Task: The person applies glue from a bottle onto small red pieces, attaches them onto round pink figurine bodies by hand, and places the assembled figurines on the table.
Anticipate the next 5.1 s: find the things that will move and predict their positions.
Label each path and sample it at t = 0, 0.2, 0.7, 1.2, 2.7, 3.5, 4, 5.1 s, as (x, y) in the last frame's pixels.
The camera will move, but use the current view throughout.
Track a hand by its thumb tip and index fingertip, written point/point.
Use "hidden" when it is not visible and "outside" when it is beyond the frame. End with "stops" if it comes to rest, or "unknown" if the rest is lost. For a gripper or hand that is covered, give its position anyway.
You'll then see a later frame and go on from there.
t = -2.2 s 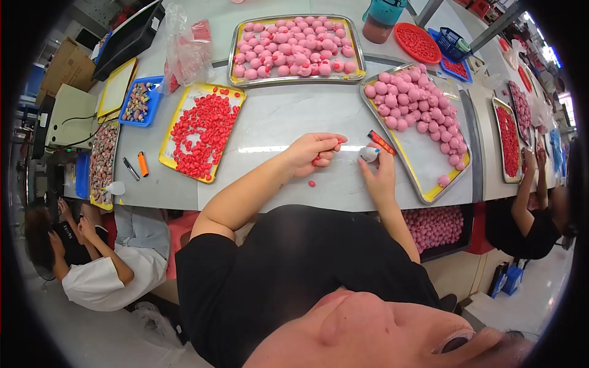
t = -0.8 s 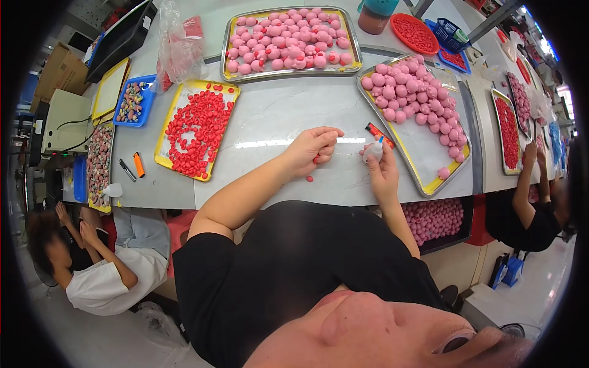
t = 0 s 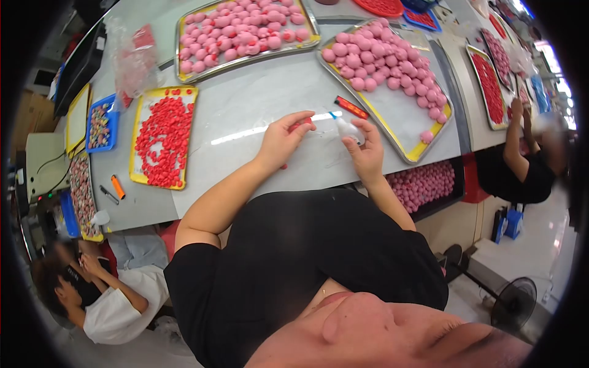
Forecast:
handful of small red pieces: (300, 124) (297, 125) (298, 126) (299, 127) (302, 129) (298, 125) (310, 141) (306, 147)
round pink figurine: (426, 137) (426, 137) (426, 137) (426, 137) (426, 137) (431, 135) (369, 147) (330, 149)
left hand: (308, 127)/(311, 117) (309, 128)/(310, 117) (311, 128)/(311, 118) (311, 131)/(311, 120) (313, 133)/(313, 122) (311, 129)/(311, 119) (322, 149)/(325, 137) (322, 155)/(318, 148)
right hand: (344, 138)/(353, 122) (347, 141)/(357, 131) (340, 140)/(353, 132) (338, 140)/(352, 132) (345, 141)/(354, 134) (421, 130)/(434, 124) (359, 158)/(367, 135) (334, 159)/(329, 147)

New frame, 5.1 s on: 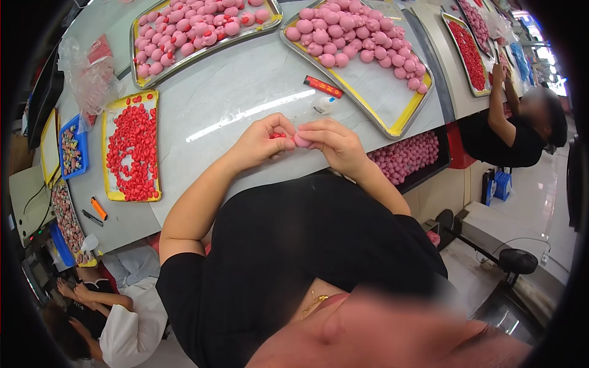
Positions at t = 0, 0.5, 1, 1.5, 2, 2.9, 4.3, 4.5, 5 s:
white glue bottle with blue tip: (323, 106) (323, 106) (323, 106) (323, 106) (323, 106) (319, 113) (326, 125) (323, 126) (319, 125)
handful of small red pieces: (277, 136) (277, 139) (276, 137) (248, 129) hidden hidden (260, 115) (262, 115) (264, 117)
round pink figurine: (303, 139) (301, 141) (303, 135) (266, 95) (280, 53) stops
left hand: (296, 143)/(290, 135) (295, 143)/(291, 133) (295, 145)/(292, 131) (256, 96)/(265, 102) (264, 173)/(254, 153) (293, 144)/(299, 144) (276, 118)/(274, 105) (279, 119)/(276, 107) (278, 121)/(277, 110)
right hand: (310, 146)/(302, 134) (301, 151)/(300, 134) (304, 144)/(303, 125) (306, 141)/(308, 116) (329, 122)/(334, 113) (313, 119)/(319, 107) (314, 128)/(324, 119) (310, 130)/(322, 121) (307, 130)/(319, 121)

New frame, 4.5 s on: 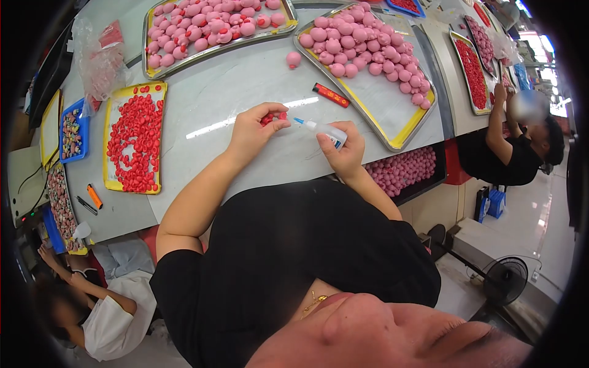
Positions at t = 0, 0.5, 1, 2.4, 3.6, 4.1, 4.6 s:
white glue bottle with blue tip: (329, 133) (326, 133) (331, 135) (328, 113) stops
round pink figurine: hidden hidden hidden hidden (336, 132) (318, 130) (323, 122)
left hand: (286, 123)/(284, 111) (286, 125)/(286, 114) (288, 127)/(287, 115) (287, 125)/(285, 113) (285, 123)/(285, 113) (286, 127)/(285, 115) (291, 134)/(290, 120)
right hand: (316, 136)/(329, 128) (314, 136)/(326, 128) (320, 135)/(330, 130) (401, 93)/(407, 77) (328, 143)/(323, 122) (319, 140)/(314, 116) (324, 132)/(323, 109)

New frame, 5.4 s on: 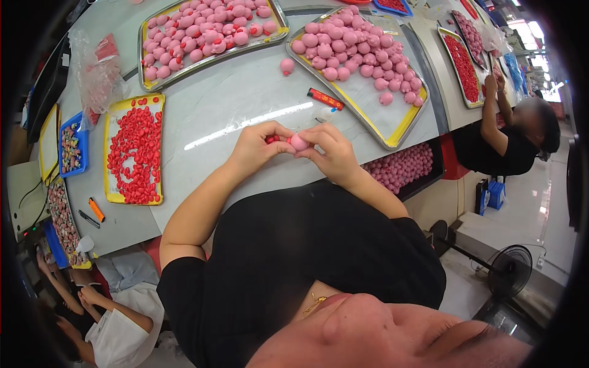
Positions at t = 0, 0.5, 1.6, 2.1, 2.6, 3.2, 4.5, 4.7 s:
white glue bottle with blue tip: (324, 116) (324, 116) (324, 116) (321, 114) (315, 127) (333, 137) (329, 139) (332, 124)
handful of small red pieces: (272, 139) (274, 144) (245, 129) (266, 139) (267, 133) (270, 125) (278, 128) (271, 123)
round pink figurine: (299, 142) (298, 150) (254, 88) (249, 65) stops
left hand: (291, 147)/(290, 135) (296, 159)/(290, 139) (246, 99)/(255, 105) (271, 119)/(280, 116) (278, 123)/(288, 119) (282, 127)/(284, 115) (285, 131)/(288, 119) (280, 128)/(281, 115)
right hand: (299, 152)/(302, 136) (299, 161)/(298, 143) (314, 143)/(315, 130) (315, 125)/(325, 107) (309, 137)/(315, 118) (323, 142)/(332, 130) (320, 142)/(329, 133) (324, 130)/(333, 116)

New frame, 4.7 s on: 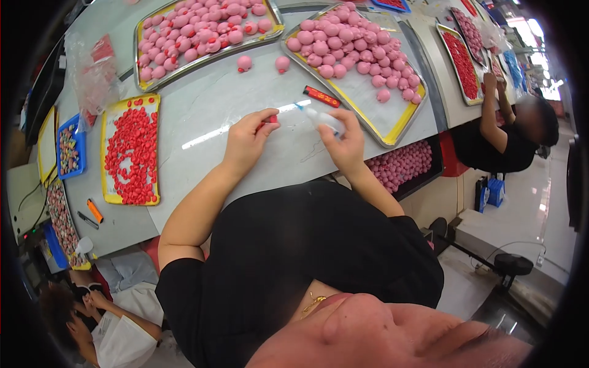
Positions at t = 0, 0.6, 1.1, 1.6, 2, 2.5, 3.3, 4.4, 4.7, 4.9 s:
white glue bottle with blue tip: (328, 122) (311, 115) stops
handful of small red pieces: (266, 121) (273, 130) (277, 135) hidden hidden hidden (269, 140) hidden hidden hidden
round pink figurine: (383, 95) (385, 95) (323, 134) (301, 144) (298, 146) (291, 146) (297, 140) hidden hidden hidden
left hand: (275, 127)/(276, 113) (284, 133)/(286, 121) (288, 140)/(291, 127) (296, 147)/(297, 139) (295, 160)/(287, 148) (291, 161)/(281, 149) (287, 145)/(283, 135) (249, 224)/(246, 214) (249, 250)/(246, 241) (251, 248)/(248, 236)
right hand: (320, 128)/(328, 114) (382, 96)/(393, 83) (318, 146)/(326, 124) (307, 151)/(308, 131) (313, 147)/(309, 126) (304, 142)/(300, 125) (294, 153)/(300, 132) (260, 213)/(256, 197) (257, 250)/(248, 222) (256, 250)/(248, 220)

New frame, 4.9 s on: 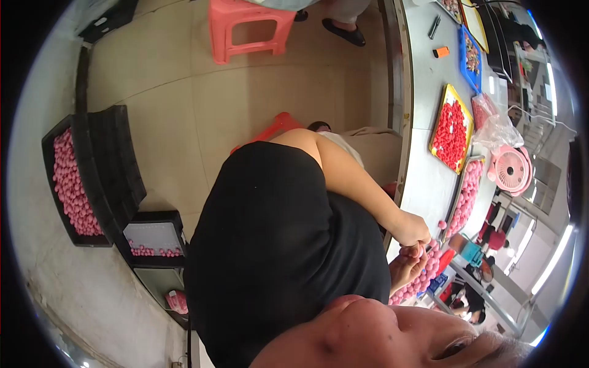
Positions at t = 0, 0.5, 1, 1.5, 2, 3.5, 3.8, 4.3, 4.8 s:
handful of small red pieces: hidden hidden hidden hidden (434, 226) (424, 247) (423, 242) stops
round pink figurine: hidden (418, 258) (425, 267) (446, 233) stops
left hand: (415, 254)/(413, 247) (420, 257)/(422, 254) (432, 265)/(435, 267) (452, 234)/(448, 234) (442, 232)/(438, 232) (428, 250)/(424, 252) (429, 246)/(425, 249) (425, 252)/(425, 248) (423, 251)/(426, 248)
right hand: (420, 262)/(418, 247) (414, 259)/(424, 257) (422, 269)/(434, 273) (419, 272)/(427, 273) (412, 273)/(417, 271) (418, 265)/(421, 265) (419, 263)/(421, 262) (415, 269)/(415, 271) (417, 268)/(418, 271)

